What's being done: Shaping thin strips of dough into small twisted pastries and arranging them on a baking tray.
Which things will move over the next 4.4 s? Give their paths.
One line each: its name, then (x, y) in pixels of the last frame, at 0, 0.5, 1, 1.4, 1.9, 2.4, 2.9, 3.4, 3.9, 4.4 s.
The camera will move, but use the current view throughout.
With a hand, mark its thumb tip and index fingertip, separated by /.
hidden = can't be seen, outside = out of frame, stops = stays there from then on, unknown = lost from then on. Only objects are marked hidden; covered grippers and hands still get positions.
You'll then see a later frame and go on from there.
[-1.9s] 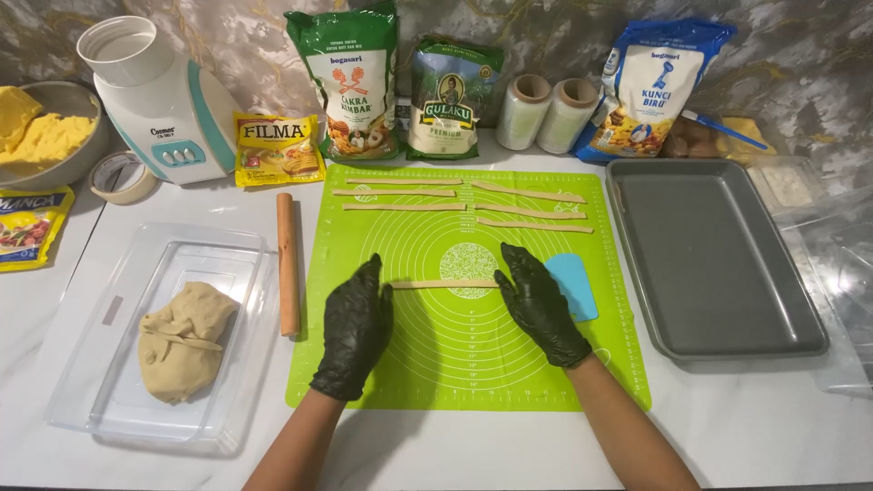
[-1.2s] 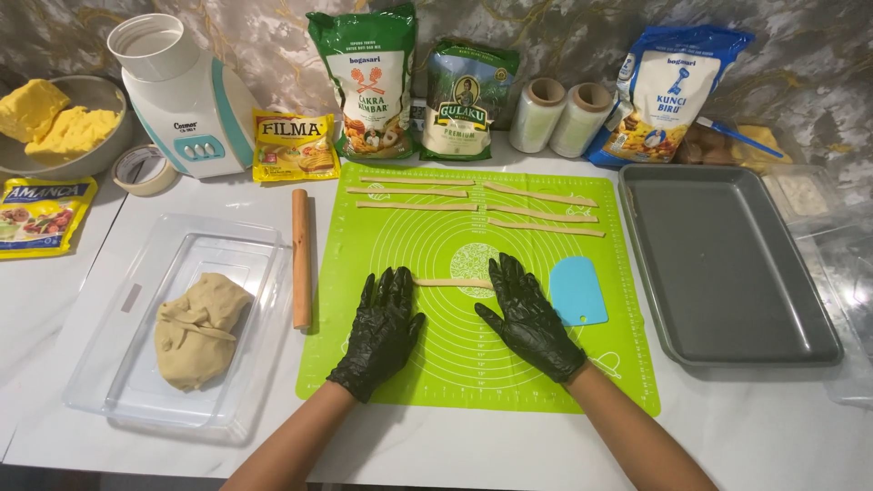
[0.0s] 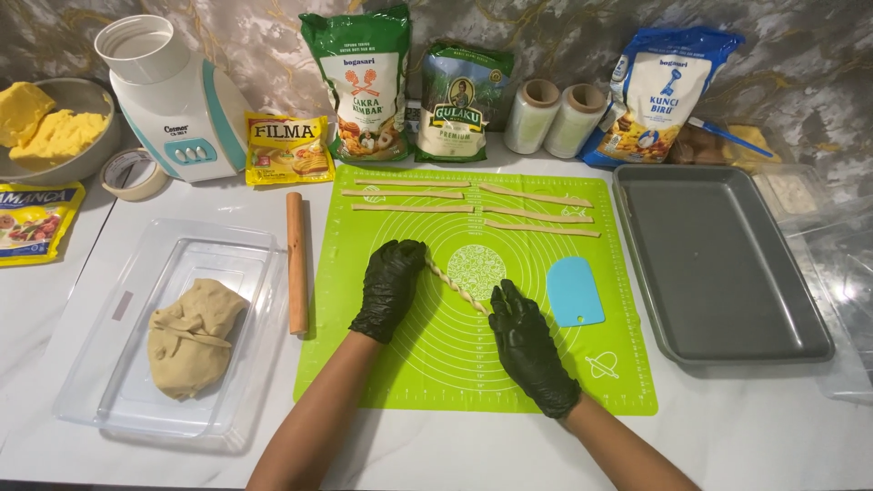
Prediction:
left hand: (420, 258)/(427, 256) (422, 270)/(445, 235) (437, 244)/(438, 254) (443, 246)/(443, 250) (442, 245)/(448, 237) (409, 270)/(417, 267) (415, 302)/(418, 272) (421, 282)/(422, 270) (420, 296)/(420, 261) (408, 293)/(419, 263)
right hand: (492, 321)/(492, 292) (471, 371)/(460, 339) (477, 345)/(486, 314) (453, 368)/(455, 336) (456, 342)/(462, 331) (510, 288)/(504, 280) (498, 320)/(493, 291) (498, 299)/(495, 266) (513, 324)/(496, 294) (493, 321)/(494, 285)

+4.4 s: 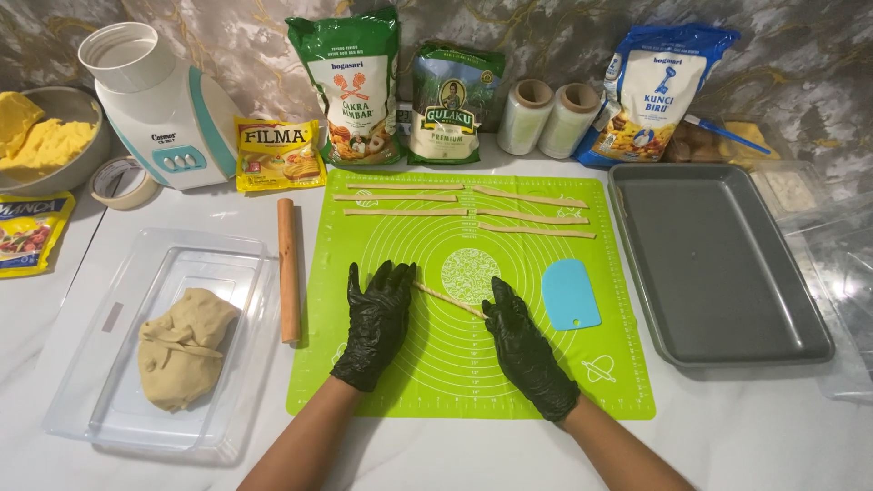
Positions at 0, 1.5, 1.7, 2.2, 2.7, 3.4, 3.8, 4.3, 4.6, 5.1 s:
left hand: (403, 298)/(413, 267) (396, 289)/(409, 268) (399, 288)/(411, 269) (409, 277)/(411, 269) (398, 291)/(407, 277) (400, 296)/(407, 278) (404, 292)/(404, 282) (406, 292)/(405, 286) (421, 292)/(421, 288) (433, 290)/(435, 288)
right hand: (488, 326)/(488, 290) (493, 347)/(488, 319) (492, 351)/(486, 324) (487, 351)/(487, 333) (506, 307)/(504, 291) (505, 334)/(496, 311) (504, 323)/(503, 307) (506, 313)/(503, 300) (501, 312)/(490, 302) (483, 307)/(468, 292)

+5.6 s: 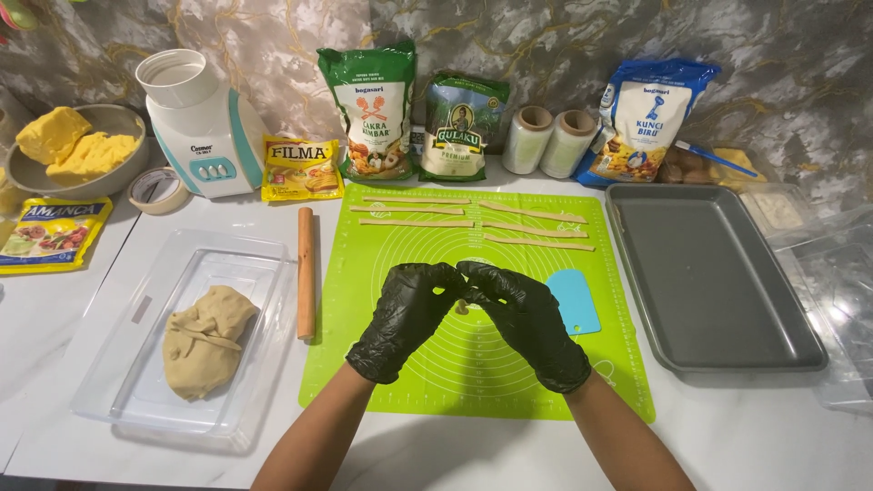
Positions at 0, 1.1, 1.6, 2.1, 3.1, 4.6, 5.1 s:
thin dough strip: (461, 306) (474, 298) (459, 290) (461, 286) (459, 298) stops
left hand: (460, 287)/(465, 282) (461, 294)/(473, 303) (457, 288)/(462, 269) (447, 284)/(452, 274) (445, 299)/(449, 284) stops
right hand: (474, 289)/(461, 270) (477, 279)/(469, 271) (476, 288)/(465, 283) (478, 279)/(472, 269) (483, 292)/(476, 283) (471, 303)/(466, 286) (480, 303)/(468, 291)

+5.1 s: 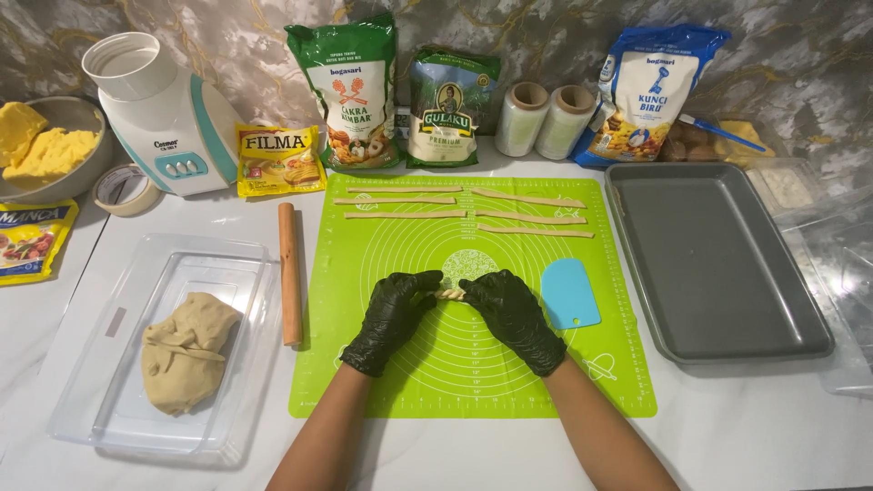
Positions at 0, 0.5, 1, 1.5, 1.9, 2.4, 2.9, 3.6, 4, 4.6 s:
thin dough strip: (452, 293) (454, 293) (458, 297) (459, 293) (460, 293) (469, 293) (478, 293) (477, 296) (472, 295) (463, 297)
blue plastic dough scraper: (570, 293) (570, 293) (570, 293) (570, 293) (570, 293) (570, 293) (570, 293) (566, 294) (495, 279) (462, 267)
left hand: (439, 296)/(440, 281) (437, 297)/(444, 280) (448, 301)/(457, 285) (452, 301)/(458, 288) (452, 300)/(460, 282) (459, 306)/(471, 293) (458, 308)/(474, 293) (456, 308)/(474, 287) (454, 305)/(464, 282) (454, 304)/(460, 284)
right hand: (474, 298)/(461, 286) (478, 291)/(470, 278) (463, 298)/(460, 289) (472, 295)/(467, 289) (482, 293)/(470, 288) (474, 291)/(470, 285) (504, 294)/(544, 240) (534, 312)/(581, 250) (497, 295)/(515, 246) (467, 289)/(482, 263)

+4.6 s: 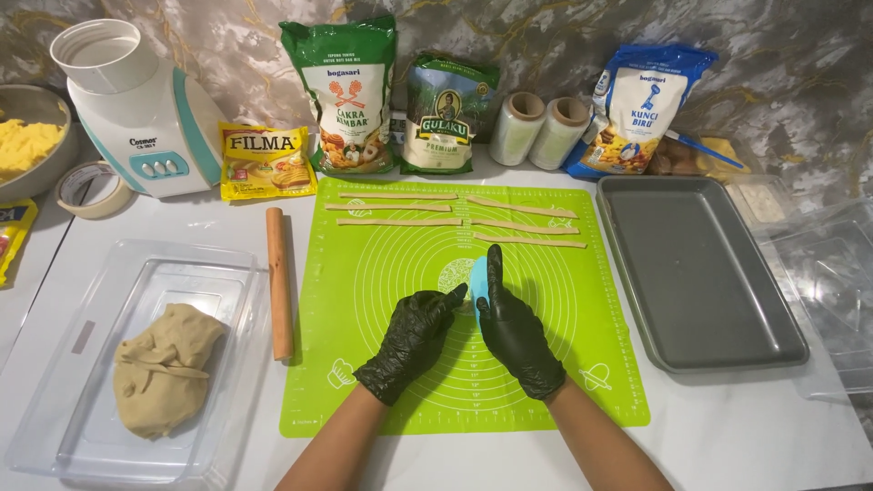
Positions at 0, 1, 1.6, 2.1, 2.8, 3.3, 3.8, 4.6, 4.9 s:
thin dough strip: (462, 308) (456, 306) (454, 306) (455, 309) (458, 306) (451, 307) (451, 308) (485, 320) (551, 331)
blue plastic dough scraper: (479, 284) (472, 279) (476, 286) (491, 299) (547, 280) stops
left hand: (454, 316)/(459, 295) (440, 309)/(441, 297) (440, 307)/(443, 296) (437, 306)/(440, 296) (440, 310)/(441, 298) (438, 312)/(443, 297) (440, 313)/(444, 298) (466, 317)/(469, 303) (523, 321)/(531, 309)
right hand: (470, 301)/(483, 275) (468, 307)/(468, 290) (473, 310)/(477, 282) (495, 308)/(506, 257) (491, 294)/(487, 284) (465, 314)/(458, 301) (459, 310)/(456, 295) (482, 326)/(489, 318) (548, 343)/(551, 342)

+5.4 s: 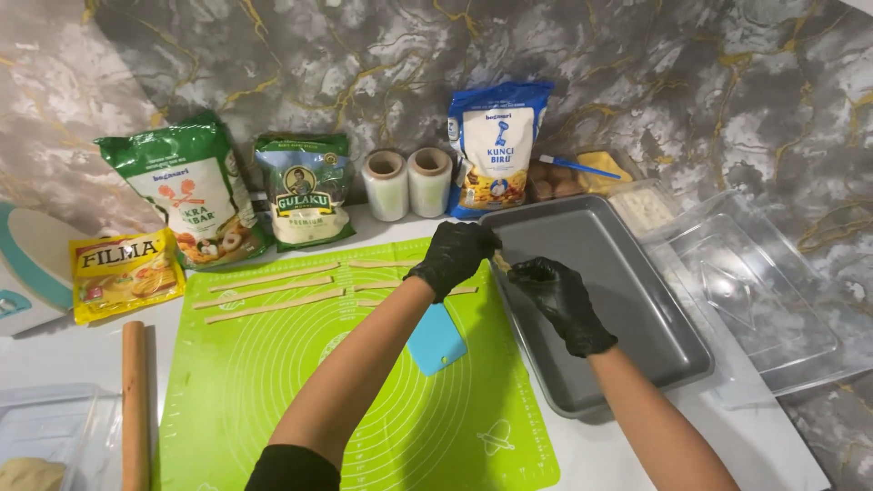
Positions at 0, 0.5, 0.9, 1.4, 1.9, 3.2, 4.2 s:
left hand: (491, 249)/(494, 249) (501, 227)/(495, 234) (497, 224)/(496, 219) (500, 221)/(495, 221) (499, 226)/(508, 214) (174, 441)/(171, 403) (260, 385)/(233, 353)
right hand: (511, 280)/(515, 268) (509, 259)/(513, 251) (511, 272)/(513, 248) (502, 263)/(522, 241) (499, 267)/(516, 247) (434, 336)/(439, 317) (406, 367)/(397, 344)

